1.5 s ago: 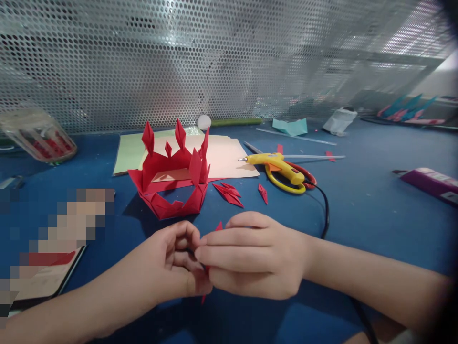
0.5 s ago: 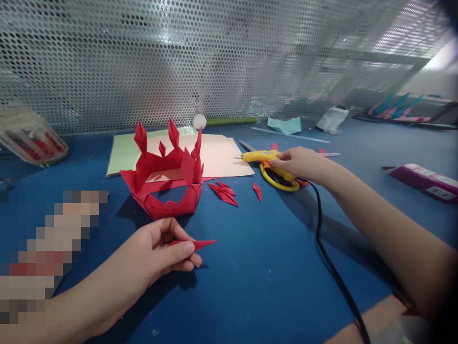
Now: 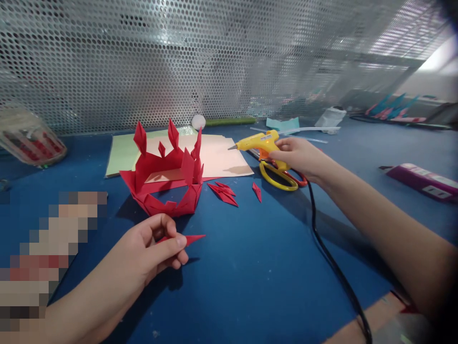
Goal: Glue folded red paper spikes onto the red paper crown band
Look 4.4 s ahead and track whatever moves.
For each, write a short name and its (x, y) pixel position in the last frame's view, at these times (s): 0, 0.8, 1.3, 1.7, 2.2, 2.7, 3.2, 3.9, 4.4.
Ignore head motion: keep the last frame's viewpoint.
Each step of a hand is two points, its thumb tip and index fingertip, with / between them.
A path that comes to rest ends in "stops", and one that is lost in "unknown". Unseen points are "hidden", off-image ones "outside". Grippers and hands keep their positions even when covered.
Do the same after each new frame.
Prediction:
yellow hot glue gun: (263, 144) (246, 182) (237, 194) (238, 194) (240, 193) (241, 191) (242, 193) (240, 197) (240, 200)
large folded red paper spike: (183, 240) (173, 231) stops
left hand: (189, 233)/(172, 238) (184, 226)/(160, 229) (184, 227)/(162, 231) (182, 228)/(161, 232) (183, 227)/(161, 232) (183, 225)/(159, 232) stops
right hand: (266, 156)/(267, 152) (236, 192)/(244, 186) (229, 201)/(238, 194) (231, 199)/(239, 195) (231, 198)/(240, 194) (233, 198)/(241, 193) (233, 197)/(242, 194) (231, 199)/(240, 198) (229, 200)/(239, 199)

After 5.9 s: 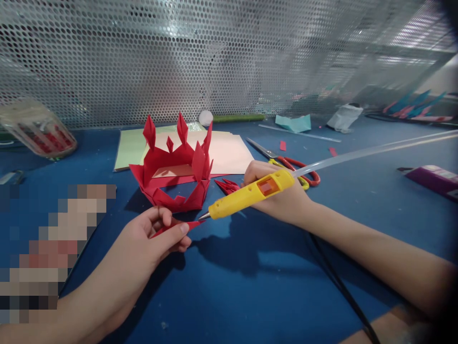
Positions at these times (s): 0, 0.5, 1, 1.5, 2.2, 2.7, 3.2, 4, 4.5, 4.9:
yellow hot glue gun: (254, 193) (257, 189) (259, 189) (261, 185) (287, 144) (302, 148) stops
red paper crown: (174, 176) (174, 176) (174, 176) (174, 176) (174, 176) (174, 176) (175, 181) (170, 187) stops
large folded red paper spike: (179, 227) (179, 225) (180, 224) (181, 223) (153, 203) (135, 172) (115, 136) (162, 169) (167, 172) (168, 174)
left hand: (195, 224)/(166, 229) (192, 222)/(166, 227) (191, 219)/(167, 225) (192, 222)/(169, 225) (180, 196)/(166, 197) unknown
right hand: (241, 193)/(251, 194) (243, 190)/(254, 190) (243, 190)/(255, 190) (244, 187)/(258, 187) (278, 151)/(301, 157) (219, 210)/(191, 203) (207, 225)/(207, 210) (209, 218)/(189, 213) stops

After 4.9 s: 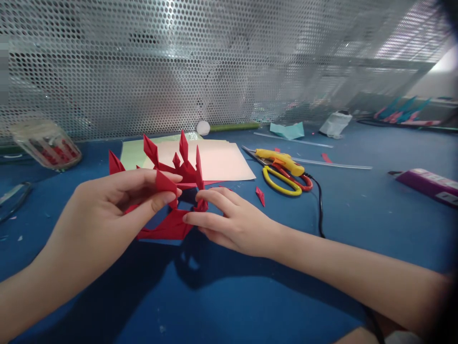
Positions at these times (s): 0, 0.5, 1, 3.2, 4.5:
red paper crown: (168, 196) (170, 196) (170, 197) (169, 184) (170, 183)
large folded red paper spike: (166, 184) (169, 190) (173, 194) (185, 169) (200, 168)
left hand: (176, 192)/(179, 188) (176, 198)/(182, 195) (178, 205)/(185, 201) (207, 331)/outside (202, 285)/(206, 282)
right hand: (206, 223)/(185, 218) (206, 224)/(178, 221) (204, 229)/(178, 222) (213, 198)/(201, 192) (235, 193)/(225, 191)

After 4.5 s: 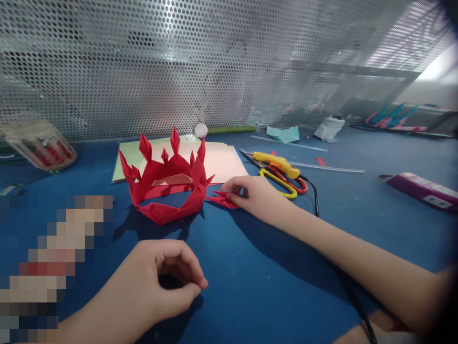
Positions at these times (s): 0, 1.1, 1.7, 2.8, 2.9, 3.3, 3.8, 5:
yellow hot glue gun: (278, 162) (278, 162) (278, 162) (272, 153) (269, 154) (247, 161) (236, 190) (228, 197)
small folded red paper spike: (228, 195) (201, 251) (200, 248) (174, 231) stops
left hand: (198, 289)/(203, 286) (206, 278)/(203, 263) (197, 238)/(203, 246) (185, 225)/(183, 231) (185, 225)/(181, 233) (188, 224)/(176, 232) (190, 225)/(176, 236) (191, 226)/(176, 240)
right hand: (232, 195)/(222, 194) (220, 254)/(207, 256) (221, 230)/(218, 258) (277, 167)/(285, 170) unknown

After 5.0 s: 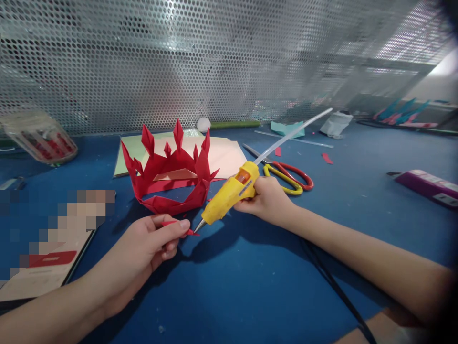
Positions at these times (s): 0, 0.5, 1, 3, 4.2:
yellow hot glue gun: (233, 192) (234, 192) (236, 192) (281, 146) (268, 158)
small folded red paper spike: (180, 227) (180, 228) (180, 227) (159, 184) (185, 193)
left hand: (195, 221)/(180, 235) (194, 220)/(179, 231) (198, 219)/(180, 229) (167, 190)/(172, 185) (197, 197)/(191, 203)
right hand: (235, 201)/(244, 202) (234, 200)/(245, 202) (235, 200)/(243, 201) (270, 155)/(286, 163) (260, 160)/(275, 166)

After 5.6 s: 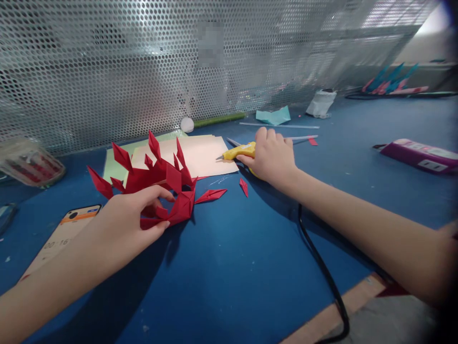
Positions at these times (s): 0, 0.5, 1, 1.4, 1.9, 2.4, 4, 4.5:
red paper crown: (154, 187) (157, 191) (158, 192) (158, 193) (157, 196) stops
large folded red paper spike: (173, 178) (179, 187) (183, 190) (183, 192) (185, 192) (184, 192) (183, 180) (187, 171)
small folded red paper spike: (162, 213) (164, 224) (168, 226) (167, 228) (169, 229) (167, 228) (171, 218) (181, 206)
left hand: (168, 216)/(170, 204) (169, 227)/(174, 217) (171, 230)/(180, 220) (170, 232)/(181, 225) (172, 235)/(181, 231) unknown
right hand: (239, 154)/(254, 142) (203, 193)/(195, 192) (201, 194)/(199, 197) (201, 199)/(195, 202) (203, 197)/(202, 203) (204, 196)/(201, 204) (201, 211)/(192, 188) (207, 199)/(201, 182)

